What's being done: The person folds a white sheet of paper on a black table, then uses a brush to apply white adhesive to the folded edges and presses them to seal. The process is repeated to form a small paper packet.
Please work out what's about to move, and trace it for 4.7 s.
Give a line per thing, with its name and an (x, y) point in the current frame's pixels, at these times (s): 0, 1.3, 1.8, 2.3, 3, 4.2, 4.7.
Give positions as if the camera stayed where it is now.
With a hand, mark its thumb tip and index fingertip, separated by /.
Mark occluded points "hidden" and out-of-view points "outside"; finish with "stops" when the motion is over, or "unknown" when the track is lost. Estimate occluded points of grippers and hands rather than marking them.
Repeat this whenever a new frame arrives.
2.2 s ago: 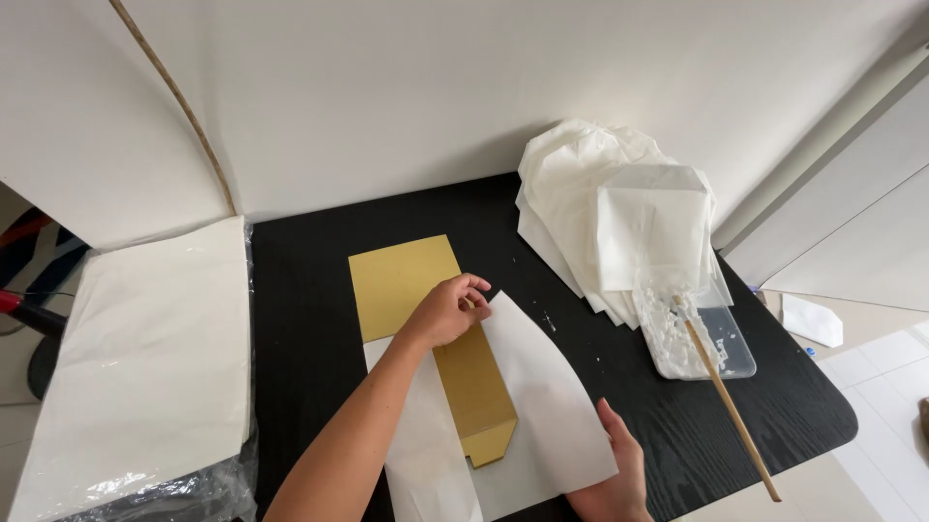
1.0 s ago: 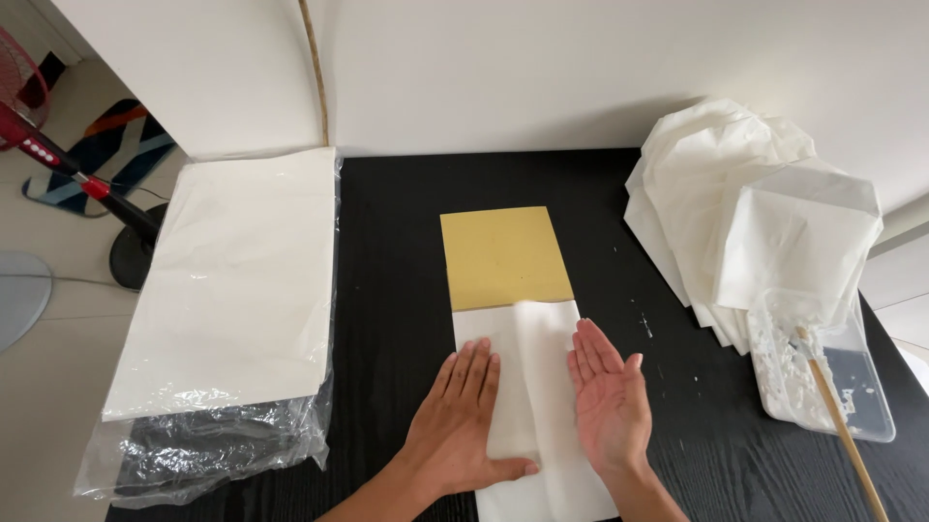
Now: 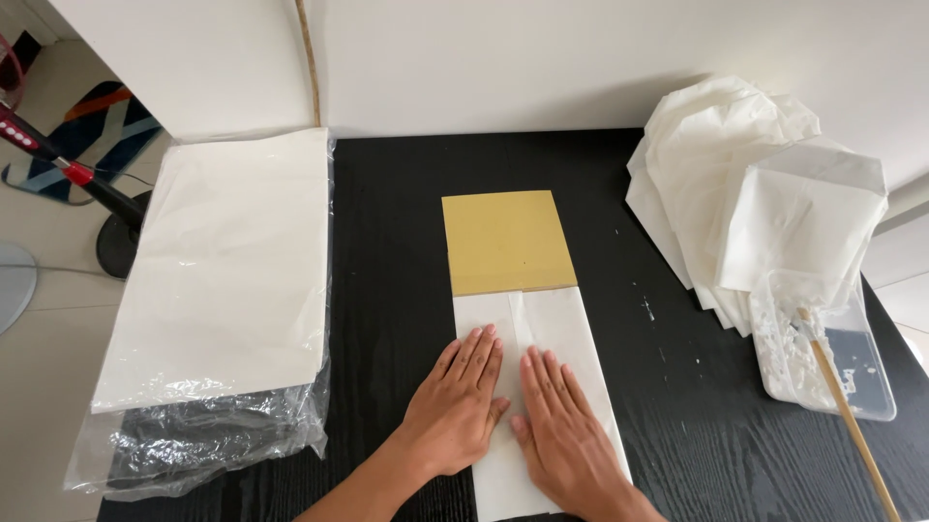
white paper sheet: (531, 399) (541, 402) (537, 407) (534, 413) (534, 412) (526, 369) (524, 370)
left hand: (509, 400)/(500, 343) (527, 489)/(536, 387) (507, 457)/(525, 382) outside/(518, 397) (538, 516)/(553, 453) (519, 391)/(517, 349) (528, 392)/(520, 351)
right hand: (514, 417)/(522, 357) (596, 448)/(586, 403) (613, 456)/(590, 401) (613, 510)/(590, 400) (604, 501)/(571, 442) (547, 376)/(553, 333) (551, 384)/(522, 359)

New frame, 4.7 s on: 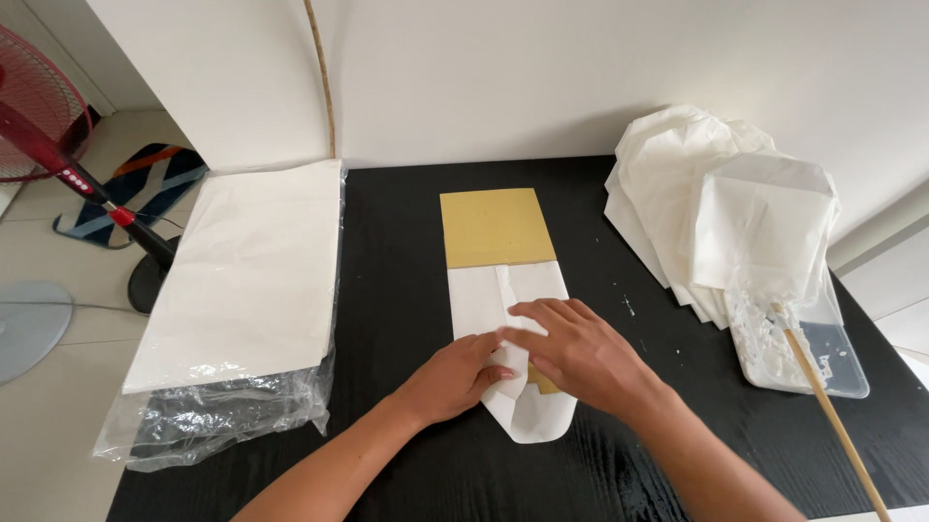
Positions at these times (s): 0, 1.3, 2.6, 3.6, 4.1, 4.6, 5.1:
white paper sheet: (511, 348) (510, 343) (507, 330) (508, 327) (505, 327) (509, 322) (505, 318)
left hand: (514, 366)/(509, 336) (497, 352)/(501, 344) (492, 312)/(488, 313) (509, 368)/(502, 314) (493, 355)/(494, 351) (514, 410)/(509, 305) (498, 415)/(509, 304)
right hand: (536, 361)/(507, 335) (572, 323)/(547, 306) (516, 316)/(531, 325) (528, 312)/(535, 316) (521, 312)/(535, 321) (516, 299)/(543, 317) (518, 340)/(535, 325)

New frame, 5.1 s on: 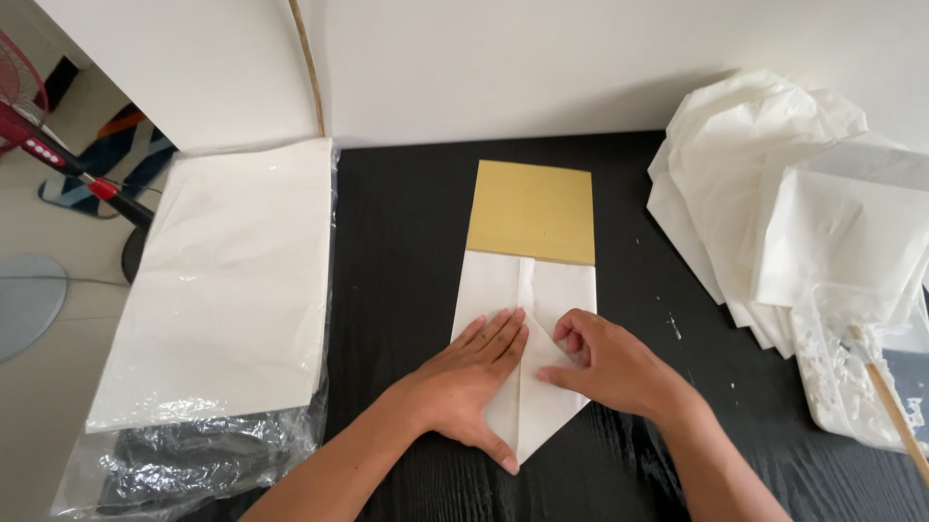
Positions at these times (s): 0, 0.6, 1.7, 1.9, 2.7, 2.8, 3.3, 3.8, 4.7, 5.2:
white paper sheet: (525, 348) (529, 351) (523, 349) (524, 345) (520, 348) (519, 347) (519, 355) (520, 355) (518, 363) (517, 366)
left hand: (517, 473)/(531, 329) (526, 475)/(530, 328) (522, 357)/(498, 311) (518, 358)/(501, 319) (499, 336)/(503, 319) (500, 340)/(502, 326) (492, 365)/(503, 362) (495, 373)/(497, 354) (487, 432)/(498, 365) (475, 453)/(506, 377)
right hand: (541, 376)/(561, 356) (521, 458)/(540, 330) (538, 361)/(556, 338) (533, 358)/(553, 339) (536, 355)/(546, 331) (540, 354)/(543, 332) (540, 375)/(532, 365) (531, 386)/(536, 367) (522, 385)/(534, 388) (508, 406)/(539, 389)

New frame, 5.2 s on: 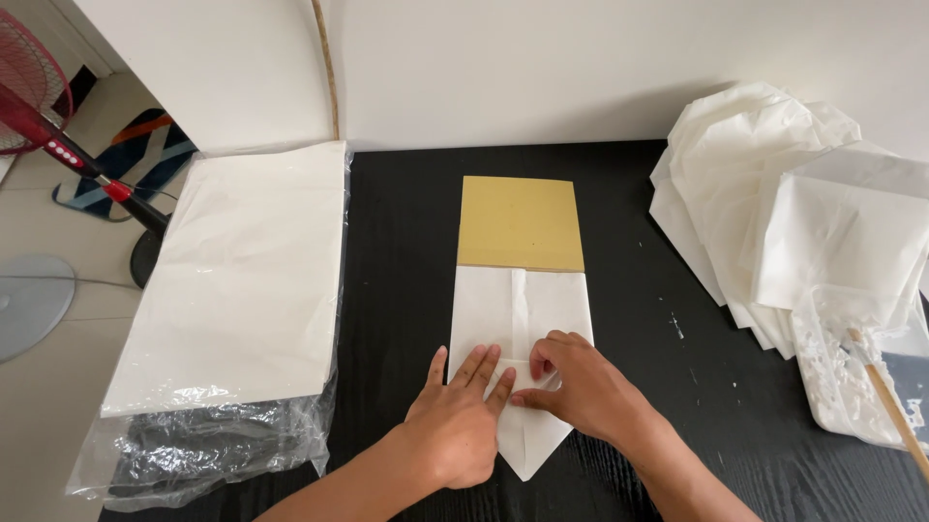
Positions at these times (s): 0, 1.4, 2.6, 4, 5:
left hand: (480, 443)/(511, 371) (530, 405)/(505, 337) (499, 438)/(491, 318) (513, 473)/(494, 321) (521, 361)/(506, 324)
right hand: (513, 399)/(542, 383) (534, 381)/(533, 360) (533, 401)/(517, 394) (539, 442)/(536, 440) (760, 455)/(771, 448)

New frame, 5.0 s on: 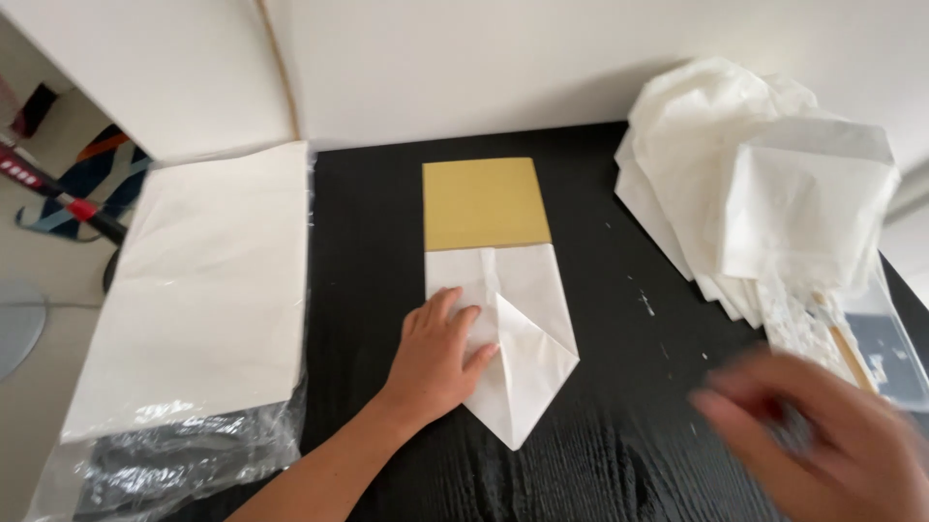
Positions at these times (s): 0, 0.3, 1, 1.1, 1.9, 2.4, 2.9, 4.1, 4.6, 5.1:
wooden glue brush: (851, 355) (851, 355) outside outside (883, 386) (659, 294) (640, 297) (629, 319) (635, 326) (662, 298)
left hand: (494, 350)/(477, 314) (493, 337)/(484, 315) (489, 351)/(459, 328) (489, 350)/(460, 330) (502, 345)/(480, 313) (495, 358)/(481, 310) (496, 360)/(483, 326) stops

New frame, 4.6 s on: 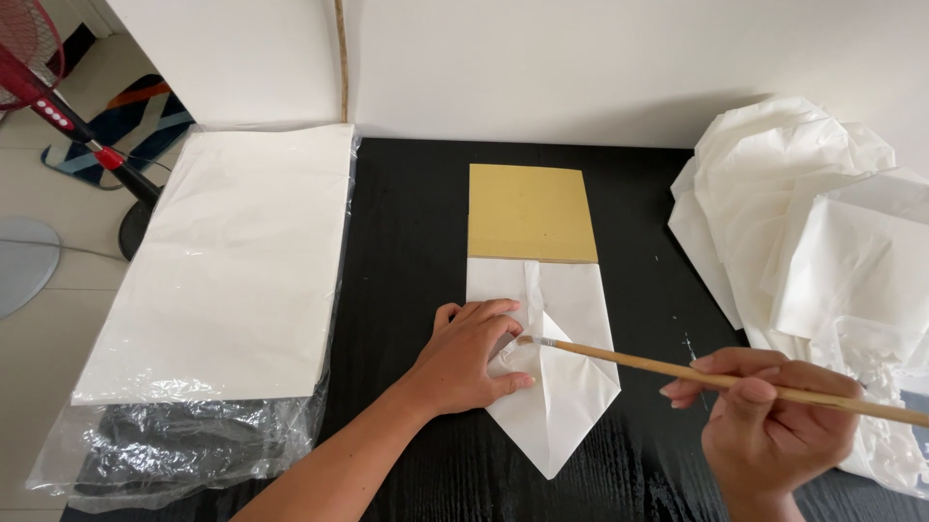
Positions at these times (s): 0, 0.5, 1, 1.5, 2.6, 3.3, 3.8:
wooden glue brush: (721, 381) (743, 351) (726, 338) (725, 332) (739, 344) (744, 348) (748, 343)
left hand: (531, 383)/(519, 342) (532, 382)/(519, 339) (533, 383)/(521, 339) (534, 383)/(521, 338) (534, 384)/(522, 340) (533, 384)/(521, 339) (533, 382)/(529, 323)
right hand: (757, 375)/(778, 376) (828, 329)/(832, 347) (790, 317)/(794, 329) (789, 314)/(793, 323) (799, 330)/(800, 337) (806, 333)/(808, 343) (817, 327)/(817, 333)

